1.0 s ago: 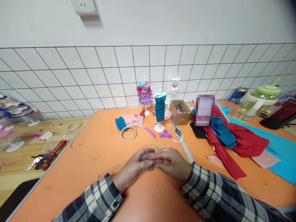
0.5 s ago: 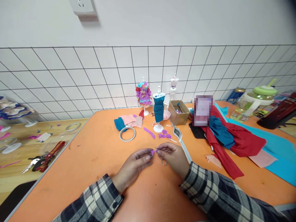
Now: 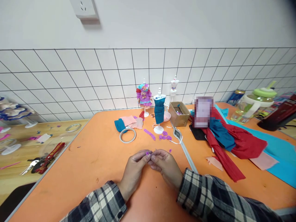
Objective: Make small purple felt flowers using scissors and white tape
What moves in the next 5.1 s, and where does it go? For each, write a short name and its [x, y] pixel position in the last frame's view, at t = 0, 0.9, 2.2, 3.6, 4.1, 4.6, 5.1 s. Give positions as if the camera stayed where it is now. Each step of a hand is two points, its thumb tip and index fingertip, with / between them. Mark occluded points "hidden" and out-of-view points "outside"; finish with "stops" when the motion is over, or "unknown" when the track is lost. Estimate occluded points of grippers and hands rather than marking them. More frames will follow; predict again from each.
small purple felt flower piece: [148, 154] [152, 160] [147, 156] [150, 160] stops
small metal scissors: [163, 158] [163, 158] [162, 154] [158, 166] stops
left hand: [150, 156]/[152, 155] [153, 163]/[155, 163] [148, 158]/[148, 159] [151, 164]/[151, 165] [153, 165]/[151, 168] stops
right hand: [151, 156]/[152, 157] [154, 160]/[153, 160] [168, 156]/[165, 156] [158, 178]/[155, 170] [158, 181]/[155, 169] [158, 181]/[157, 174] [159, 178]/[160, 174]

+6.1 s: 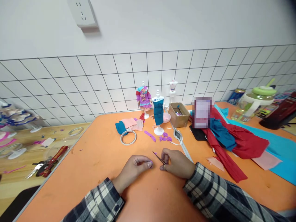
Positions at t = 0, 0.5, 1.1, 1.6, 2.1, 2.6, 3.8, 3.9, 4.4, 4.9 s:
small purple felt flower piece: [151, 163] [148, 156] [147, 154] [149, 158] [149, 157] [150, 157] [154, 166] stops
small metal scissors: [160, 159] [162, 151] [160, 147] stops
left hand: [152, 164]/[152, 168] [147, 156]/[151, 156] [147, 156]/[148, 152] [148, 159]/[147, 155] [147, 157]/[148, 157] [148, 158]/[149, 158] [152, 169]/[153, 168] stops
right hand: [162, 169]/[161, 162] [164, 157]/[164, 153] [149, 160]/[149, 161] [151, 158]/[150, 157] [150, 157]/[152, 157] [147, 160]/[151, 160] [158, 167]/[155, 169] [158, 167]/[155, 168] [156, 164]/[154, 163] [156, 165]/[154, 166]

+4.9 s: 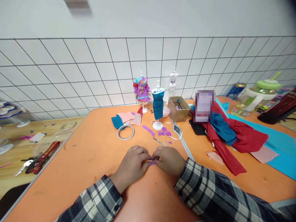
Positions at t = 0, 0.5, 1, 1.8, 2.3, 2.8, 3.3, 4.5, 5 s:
small purple felt flower piece: [152, 162] [152, 161] [152, 162] [151, 163] [151, 161] [151, 162] [150, 161] [150, 155] [150, 154]
left hand: [151, 163]/[152, 161] [148, 162]/[151, 163] [147, 162]/[151, 163] [145, 161]/[150, 163] [146, 161]/[150, 163] [147, 161]/[149, 163] [146, 161]/[149, 163] [149, 156]/[145, 147] [148, 153]/[148, 156]
right hand: [155, 160]/[153, 161] [155, 161]/[154, 161] [156, 159]/[155, 161] [156, 160]/[154, 160] [154, 160]/[153, 162] [153, 159]/[151, 156] [153, 160]/[153, 163] [152, 154]/[151, 155] [151, 153]/[152, 154]

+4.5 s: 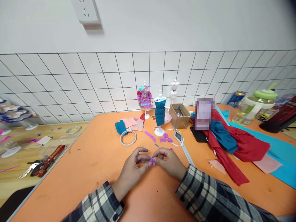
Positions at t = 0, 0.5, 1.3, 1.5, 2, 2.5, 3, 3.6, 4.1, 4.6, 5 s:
small purple felt flower piece: [152, 161] [152, 160] [152, 161] [151, 161] [152, 162] [150, 159] [151, 160] [149, 159] [151, 156] [150, 160] [141, 150]
left hand: [151, 162]/[147, 152] [150, 159]/[150, 161] [150, 158]/[151, 155] [151, 161]/[151, 162] [153, 162]/[153, 163] [152, 162]/[152, 163] [153, 163]/[152, 164] [150, 162]/[152, 161] [151, 161]/[153, 157] [153, 163]/[153, 162] [143, 152]/[143, 151]
right hand: [154, 159]/[153, 160] [153, 159]/[154, 159] [151, 161]/[154, 161] [150, 162]/[153, 162] [153, 160]/[154, 161] [153, 158]/[154, 157] [153, 158]/[154, 159] [156, 161]/[152, 156] [154, 158]/[155, 158] [154, 160]/[154, 160] [163, 155]/[162, 157]

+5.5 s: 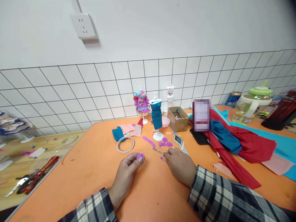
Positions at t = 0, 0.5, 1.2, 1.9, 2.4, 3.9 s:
small purple felt flower piece: [141, 157] [141, 157] [139, 157] [141, 160] [146, 166] [147, 167]
small metal scissors: [161, 152] [161, 159] [166, 155] [156, 170] [154, 185] [156, 184]
left hand: [142, 159]/[143, 158] [143, 160]/[143, 159] [140, 160]/[141, 159] [142, 163]/[143, 162] [148, 168]/[149, 169] [150, 169]/[150, 171]
right hand: [166, 158]/[165, 159] [170, 161]/[168, 162] [171, 160]/[167, 159] [153, 178]/[155, 173] [151, 197]/[155, 188] [153, 195]/[157, 191]

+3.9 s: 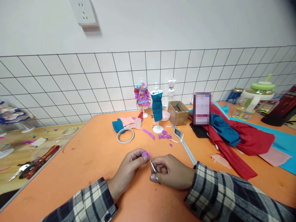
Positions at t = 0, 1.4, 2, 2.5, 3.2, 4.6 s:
small purple felt flower piece: [146, 155] [147, 158] [146, 159] [147, 155] [148, 153] [154, 163]
small metal scissors: [154, 170] [157, 171] [157, 168] [157, 165] [156, 162] [160, 157]
left hand: [149, 157]/[149, 159] [150, 160]/[149, 162] [151, 162]/[149, 164] [148, 158]/[147, 147] [149, 155]/[145, 150] [155, 166]/[151, 147]
right hand: [151, 180]/[155, 177] [155, 182]/[156, 178] [155, 180]/[157, 178] [155, 176]/[156, 176] [155, 174]/[155, 172] [157, 166]/[159, 159]

